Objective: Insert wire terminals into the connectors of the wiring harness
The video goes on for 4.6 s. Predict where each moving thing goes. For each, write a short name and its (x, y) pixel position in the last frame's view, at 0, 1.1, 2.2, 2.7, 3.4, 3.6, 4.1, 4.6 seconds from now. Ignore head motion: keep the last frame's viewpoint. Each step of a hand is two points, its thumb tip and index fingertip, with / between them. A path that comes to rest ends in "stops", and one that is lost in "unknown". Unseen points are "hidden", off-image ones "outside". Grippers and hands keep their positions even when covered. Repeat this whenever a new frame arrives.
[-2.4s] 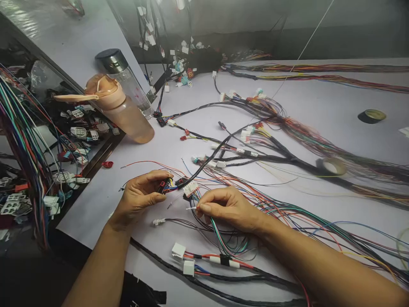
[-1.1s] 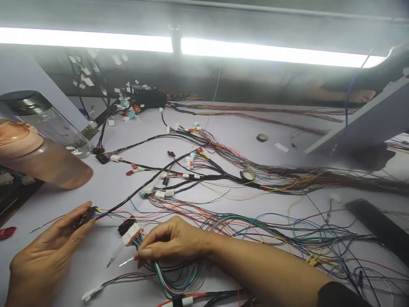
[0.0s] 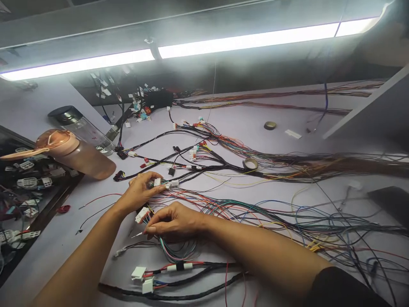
white connector with green and multicolored wires: (142, 215) (143, 219) (144, 219) (144, 219) (144, 219) (144, 218) (143, 211) (146, 207)
white connector on harness branch: (157, 182) (152, 192) stops
thin wire with metal terminal: (137, 235) (139, 241) (139, 240) (139, 240) (139, 240) (140, 239) (141, 226) (141, 227)
left hand: (165, 186)/(162, 179) (157, 197)/(155, 185) (150, 191)/(153, 200) (149, 191)/(155, 197) (151, 189)/(157, 188) (150, 188)/(156, 189) (150, 189)/(155, 184) (149, 190)/(155, 185)
right hand: (148, 234)/(144, 236) (152, 237)/(147, 243) (151, 237)/(146, 242) (151, 238)/(146, 242) (151, 238)/(147, 242) (151, 236)/(147, 241) (151, 225)/(150, 232) (154, 217)/(153, 218)

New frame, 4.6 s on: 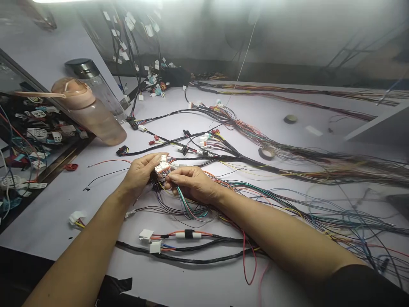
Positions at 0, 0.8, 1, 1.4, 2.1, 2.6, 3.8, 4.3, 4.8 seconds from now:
white connector with green and multicolored wires: (162, 168) (160, 176) (160, 175) (160, 175) (160, 175) (160, 175) (160, 174) (156, 174) (154, 151)
thin wire with metal terminal: (156, 187) (156, 188) (156, 186) (156, 187) (157, 187) (157, 187) (155, 186) (152, 185) (150, 159)
right hand: (171, 178)/(167, 182) (167, 188)/(163, 195) (166, 187)/(164, 194) (166, 188)/(163, 194) (166, 188)/(164, 195) (166, 188)/(164, 194) (168, 187)/(162, 190) (163, 192)/(160, 191) (159, 167)/(156, 167)

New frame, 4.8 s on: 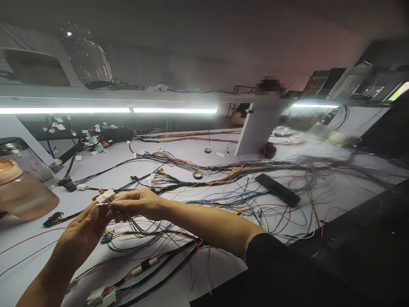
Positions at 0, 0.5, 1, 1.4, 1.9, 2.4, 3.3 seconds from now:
white connector with green and multicolored wires: (106, 197) (89, 202) (71, 204) (35, 292) (74, 306) (106, 171) (112, 194)
black connector with yellow and purple wires: (107, 237) (107, 237) (107, 237) (107, 237) (107, 237) (100, 233) (62, 278)
left hand: (98, 203)/(112, 198) (87, 208)/(95, 194) (75, 207)/(75, 202) (38, 300)/(40, 283) outside/(79, 287) (96, 239)/(95, 233) (66, 294)/(52, 278)
right hand: (111, 206)/(109, 209) (154, 193)/(154, 194) (257, 148)/(259, 148) (220, 175)/(224, 163) (171, 240)/(162, 221) (134, 183)/(139, 190) (120, 282)/(122, 282)

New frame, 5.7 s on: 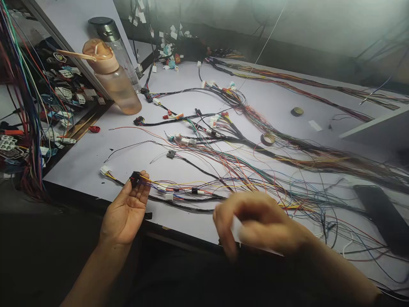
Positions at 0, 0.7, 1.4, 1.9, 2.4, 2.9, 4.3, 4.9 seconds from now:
black connector on black sleeved cable: (139, 121) (139, 121) (139, 121) (139, 121) (139, 121) (139, 121) (150, 135) (154, 137)
black connector with yellow and purple wires: (135, 178) (133, 193) (144, 167) (158, 142) (158, 143) (157, 146) (141, 139) (146, 139)
left hand: (131, 184)/(136, 174) (128, 200)/(134, 189) (140, 172)/(144, 163) (152, 145)/(157, 140) (153, 144)/(157, 141) (150, 143)/(156, 141) (132, 137)/(140, 137) (135, 136)/(147, 136)
right hand: (235, 236)/(219, 237) (175, 183)/(175, 183) (207, 160)/(206, 161) (207, 163)/(208, 164) (207, 164)/(207, 165) (207, 164)/(208, 165) (174, 135)/(175, 135) (173, 136)/(176, 134)

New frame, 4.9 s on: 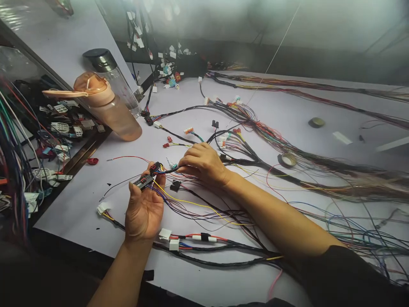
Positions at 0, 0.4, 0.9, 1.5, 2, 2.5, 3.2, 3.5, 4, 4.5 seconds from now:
right hand: (177, 172)/(180, 165) (176, 173)/(181, 166) (177, 172)/(181, 165) (178, 172)/(182, 164) (177, 172)/(182, 165) (177, 172)/(182, 164) (177, 172)/(181, 165) (176, 172)/(181, 165) (211, 155)/(210, 154) (228, 221)/(223, 216)

